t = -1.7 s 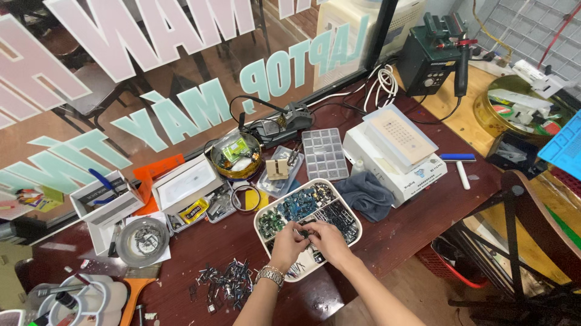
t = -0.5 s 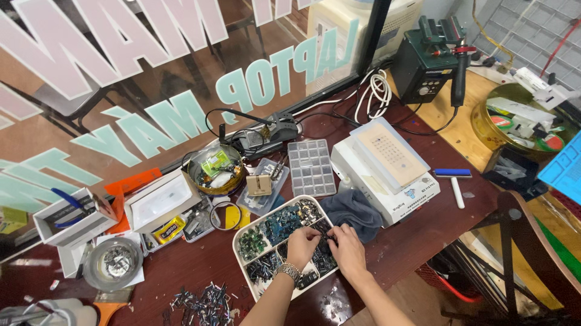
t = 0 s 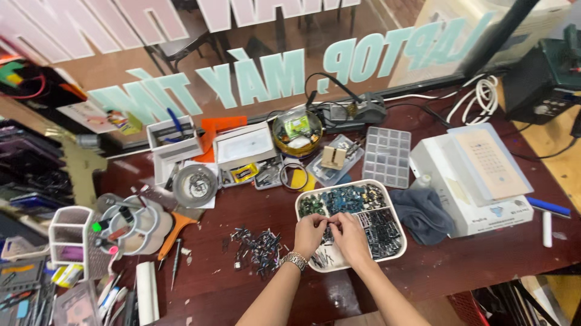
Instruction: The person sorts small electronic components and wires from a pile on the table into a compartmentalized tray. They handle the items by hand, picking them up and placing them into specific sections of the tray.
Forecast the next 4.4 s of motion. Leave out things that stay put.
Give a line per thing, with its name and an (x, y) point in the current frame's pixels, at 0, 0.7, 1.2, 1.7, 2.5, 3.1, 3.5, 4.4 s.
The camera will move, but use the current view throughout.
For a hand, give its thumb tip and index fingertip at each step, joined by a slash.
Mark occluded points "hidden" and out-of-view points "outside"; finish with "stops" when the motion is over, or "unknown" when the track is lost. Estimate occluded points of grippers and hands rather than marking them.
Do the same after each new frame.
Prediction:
bunch of small dark components: hidden hidden hidden (233, 233) (271, 221) (316, 212) (343, 207) (368, 209)
left hand: (325, 220)/(325, 219) (221, 240)/(221, 238) (223, 246)/(217, 244) (228, 237)/(228, 231) (267, 217)/(267, 217) (312, 211)/(310, 208) (339, 204)/(341, 202) (358, 210)/(358, 209)
right hand: (331, 225)/(332, 222) (248, 246)/(248, 240) (240, 248)/(235, 244) (237, 237)/(238, 236) (275, 221)/(275, 221) (318, 216)/(317, 215) (347, 212)/(346, 211) (376, 214)/(377, 210)

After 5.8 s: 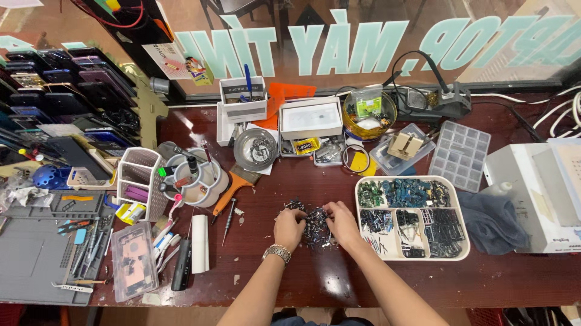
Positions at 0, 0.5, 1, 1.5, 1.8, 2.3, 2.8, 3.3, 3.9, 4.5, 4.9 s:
small dark component: hidden hidden hidden hidden (314, 211) (322, 211) (328, 215) (372, 214) hidden hidden hidden
left hand: (303, 221)/(303, 215) (308, 219)/(310, 214) (303, 214)/(304, 207) (300, 209)/(300, 205) (308, 209)/(308, 206) (317, 211)/(321, 207) (325, 216)/(329, 213) (365, 215)/(369, 212) (330, 200)/(333, 196) (303, 209)/(302, 204) (304, 209)/(301, 203)
right hand: (328, 220)/(325, 210) (330, 222)/(326, 209) (321, 216)/(326, 208) (317, 215)/(321, 209) (321, 218)/(325, 213) (328, 211)/(327, 205) (327, 220)/(331, 212) (378, 216)/(376, 212) (366, 218)/(364, 212) (323, 210)/(322, 199) (315, 213)/(320, 202)

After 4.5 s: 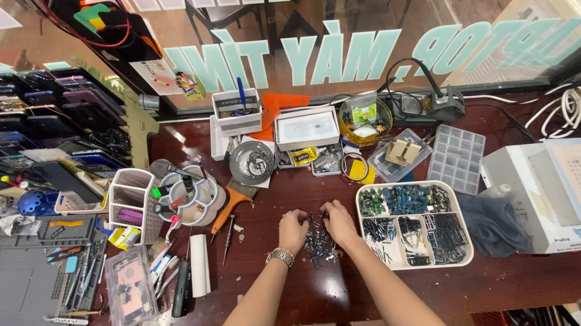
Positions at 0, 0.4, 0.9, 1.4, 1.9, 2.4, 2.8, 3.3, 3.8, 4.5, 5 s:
small thin component: hidden hidden hidden (325, 216) (341, 222) (353, 224) (380, 217) hidden hidden hidden hidden
left hand: (306, 222)/(304, 216) (306, 221)/(303, 215) (309, 220)/(309, 216) (323, 212)/(321, 212) (334, 220)/(335, 217) (348, 218)/(351, 220) (370, 216)/(372, 217) (353, 222)/(356, 222) (286, 220)/(280, 213) (282, 216)/(278, 213) (298, 221)/(296, 217)
right hand: (326, 221)/(324, 210) (319, 225)/(322, 214) (313, 224)/(317, 218) (326, 216)/(325, 216) (347, 219)/(343, 219) (355, 227)/(354, 223) (386, 223)/(385, 220) (379, 217)/(381, 216) (322, 220)/(322, 208) (304, 217)/(303, 210) (321, 210)/(320, 208)

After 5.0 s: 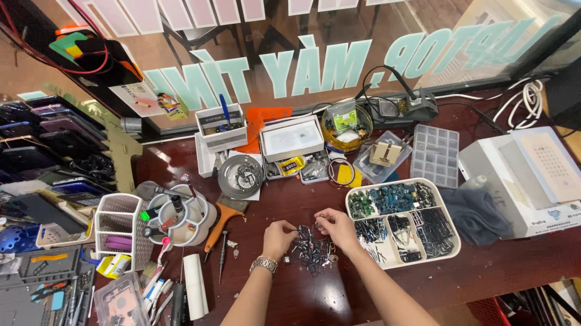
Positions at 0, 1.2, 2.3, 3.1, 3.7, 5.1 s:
small black metal parts: (319, 222) (312, 228) (436, 223) hidden hidden hidden
left hand: (296, 232)/(293, 229) (308, 227)/(309, 224) (425, 232)/(425, 219) (344, 222)/(347, 219) (286, 240)/(284, 236) (321, 241)/(316, 238)
right hand: (318, 219)/(316, 217) (314, 229)/(313, 222) (448, 230)/(447, 222) (363, 228)/(361, 221) (346, 240)/(341, 232) (333, 236)/(329, 232)

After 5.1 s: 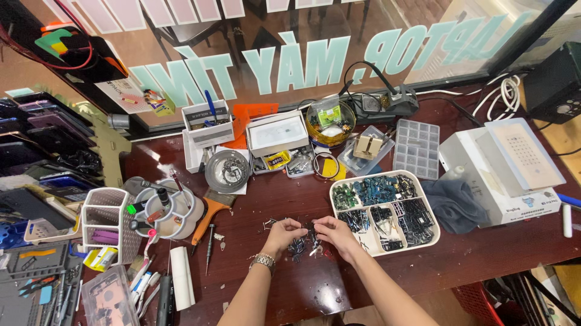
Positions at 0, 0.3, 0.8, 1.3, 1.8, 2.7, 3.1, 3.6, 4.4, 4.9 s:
small black frame pieces: (310, 226) (312, 217) (312, 215) (343, 213) (409, 213) (414, 217) hidden hidden hidden hidden
left hand: (306, 232)/(302, 229) (303, 222)/(302, 220) (309, 223)/(310, 218) (340, 215)/(340, 211) (395, 212)/(393, 211) (405, 217)/(402, 213) (370, 207)/(369, 206) (282, 219)/(281, 217) (276, 249)/(270, 237) (274, 248)/(269, 240)
right hand: (318, 226)/(314, 223) (321, 215)/(320, 212) (315, 215)/(313, 210) (349, 213)/(348, 211) (417, 216)/(418, 214) (421, 223)/(425, 217) (378, 213)/(381, 209) (312, 232)/(310, 225) (300, 253)/(298, 241) (291, 237)/(287, 234)

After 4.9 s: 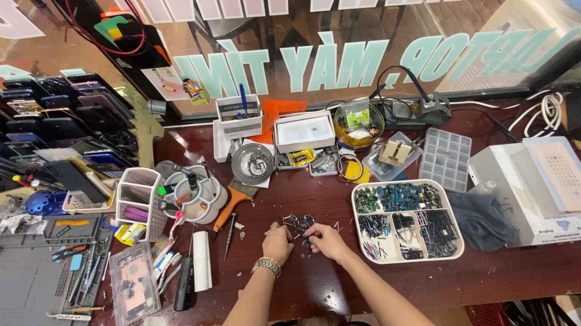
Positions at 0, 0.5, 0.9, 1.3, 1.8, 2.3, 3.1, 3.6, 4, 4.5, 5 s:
small black frame pieces: hidden (296, 236) (295, 234) (313, 221) (376, 229) (413, 219) (427, 220) (440, 242) hidden hidden hidden
left hand: (291, 247)/(287, 239) (289, 246)/(280, 237) (291, 240)/(288, 237) (309, 226)/(310, 223) (374, 231)/(371, 232) (407, 217)/(405, 218) (412, 216)/(412, 216) (433, 241)/(431, 239) (424, 237)/(424, 238) (339, 229)/(337, 226) (332, 241)/(330, 234)
right hand: (309, 238)/(306, 235) (301, 239)/(299, 235) (299, 235)/(297, 230) (316, 222)/(315, 222) (377, 226)/(378, 228) (418, 219)/(417, 221) (442, 228)/(442, 223) (445, 250)/(446, 243) (441, 239)/(443, 236) (356, 240)/(356, 237) (350, 245)/(350, 241)

